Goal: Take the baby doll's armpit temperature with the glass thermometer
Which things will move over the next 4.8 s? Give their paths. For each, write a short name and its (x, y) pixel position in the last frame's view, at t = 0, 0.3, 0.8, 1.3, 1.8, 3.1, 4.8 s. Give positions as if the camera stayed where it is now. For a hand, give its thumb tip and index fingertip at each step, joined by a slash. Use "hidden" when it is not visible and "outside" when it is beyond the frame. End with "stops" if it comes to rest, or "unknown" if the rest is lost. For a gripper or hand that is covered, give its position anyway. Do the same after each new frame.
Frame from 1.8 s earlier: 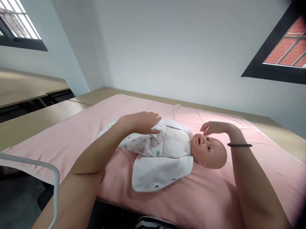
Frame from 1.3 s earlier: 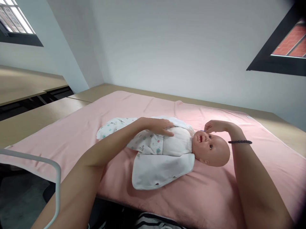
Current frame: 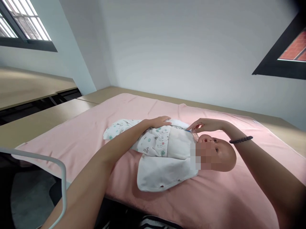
white patterned baby shirt: (172, 155) (172, 155) (172, 155) (173, 153) (172, 149) (173, 150) (173, 146)
left hand: (172, 123)/(171, 118) (172, 122)/(169, 122) (165, 121)/(162, 125) (159, 119)/(164, 114) (159, 116)/(161, 105) (152, 148)/(152, 152) unknown
right hand: (193, 132)/(187, 132) (191, 127)/(188, 127) (184, 129)/(187, 130) (187, 130)/(185, 124) (194, 127)/(199, 128) (203, 159)/(197, 160) unknown

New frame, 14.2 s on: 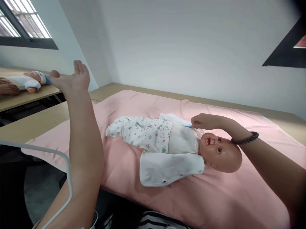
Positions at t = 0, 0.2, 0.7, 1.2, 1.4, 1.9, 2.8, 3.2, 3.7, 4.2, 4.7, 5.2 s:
glass thermometer with blue end: (186, 126) (191, 121) (199, 90) (205, 86) (204, 88) (204, 91) (196, 99) (195, 99) (195, 99) (198, 103) stops
left hand: (52, 58)/(84, 51) (70, 53)/(91, 46) (174, 97)/(179, 84) (166, 95)/(172, 88) (166, 93)/(169, 90) (166, 95)/(164, 98) (167, 94)/(166, 100) (168, 95)/(163, 99) (168, 97)/(164, 98) (166, 100)/(165, 100) (168, 100)/(163, 99) (170, 107)/(165, 103)
right hand: (194, 126)/(203, 127) (200, 117)/(203, 118) (221, 92)/(223, 87) (233, 95)/(237, 87) (235, 94)/(236, 89) (236, 94)/(228, 103) (223, 101)/(222, 102) (223, 101)/(218, 102) (221, 104)/(215, 97) (217, 112)/(213, 103) (222, 109)/(219, 104) (224, 110)/(222, 104)

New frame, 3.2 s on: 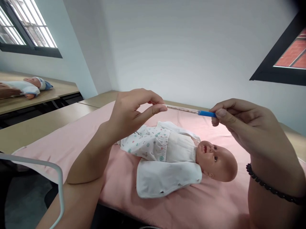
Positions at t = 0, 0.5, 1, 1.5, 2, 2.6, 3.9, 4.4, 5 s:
glass thermometer with blue end: (190, 111) (193, 111) (198, 115) (191, 113) (192, 113) (264, 87) (224, 140) (228, 146) (228, 146)
white patterned baby shirt: (173, 158) (173, 158) (173, 158) (173, 158) (173, 158) (173, 158) (171, 155) (171, 153) (172, 151)
left hand: (167, 106)/(163, 109) (167, 108)/(163, 108) (165, 110)/(164, 110) (167, 110)/(162, 108) (168, 116)/(164, 113) (169, 117)/(162, 114) (167, 119)/(164, 118) (164, 124)/(168, 119) (159, 115)/(162, 109)
right hand: (215, 112)/(212, 112) (214, 115)/(208, 108) (211, 122)/(207, 113) (215, 119)/(212, 114) (216, 119)/(215, 114) (257, 116)/(248, 112) (239, 142)/(238, 143) (211, 135)/(202, 132) (215, 134)/(200, 131)

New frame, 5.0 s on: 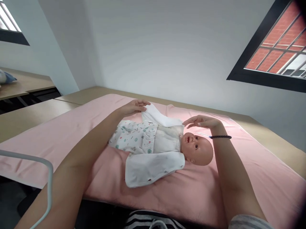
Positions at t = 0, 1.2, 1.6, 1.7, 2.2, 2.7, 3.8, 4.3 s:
white patterned baby shirt: (160, 146) (158, 148) (158, 146) (160, 145) (160, 151) (160, 150) (160, 152) (159, 154)
left hand: (146, 111)/(149, 106) (137, 149)/(135, 153) (141, 124)/(136, 126) (146, 124)/(141, 126) (167, 134)/(174, 132) (167, 133)/(172, 132) (167, 133)/(171, 136) (166, 134)/(169, 137)

